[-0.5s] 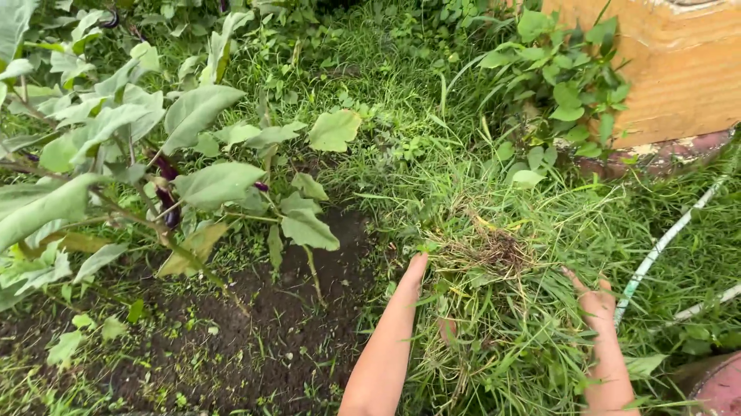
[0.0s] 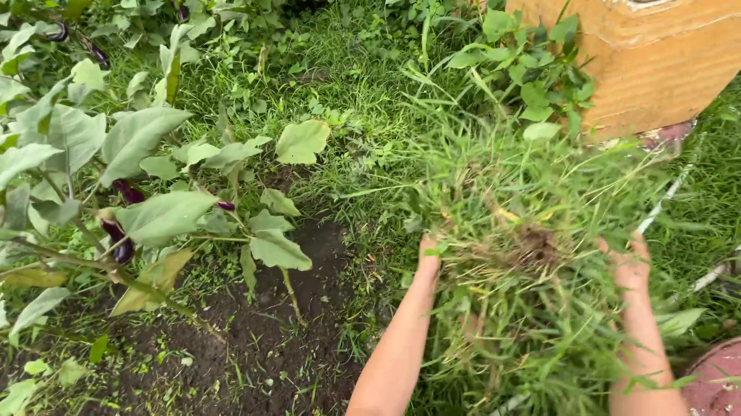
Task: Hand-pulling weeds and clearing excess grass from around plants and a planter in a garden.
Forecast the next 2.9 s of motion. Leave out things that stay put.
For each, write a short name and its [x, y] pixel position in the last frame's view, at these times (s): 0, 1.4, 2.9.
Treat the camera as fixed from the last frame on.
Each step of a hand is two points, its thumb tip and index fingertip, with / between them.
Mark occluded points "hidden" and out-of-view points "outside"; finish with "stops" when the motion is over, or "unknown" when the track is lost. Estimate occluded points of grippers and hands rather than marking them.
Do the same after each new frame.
bundle of pulled grass and weeds: [527, 260] [494, 242] hidden
left hand: [439, 226]/[443, 223] [394, 294]/[394, 279] [345, 270]/[341, 257]
right hand: [626, 236]/[626, 225] [497, 241]/[515, 191] [393, 341]/[398, 323]

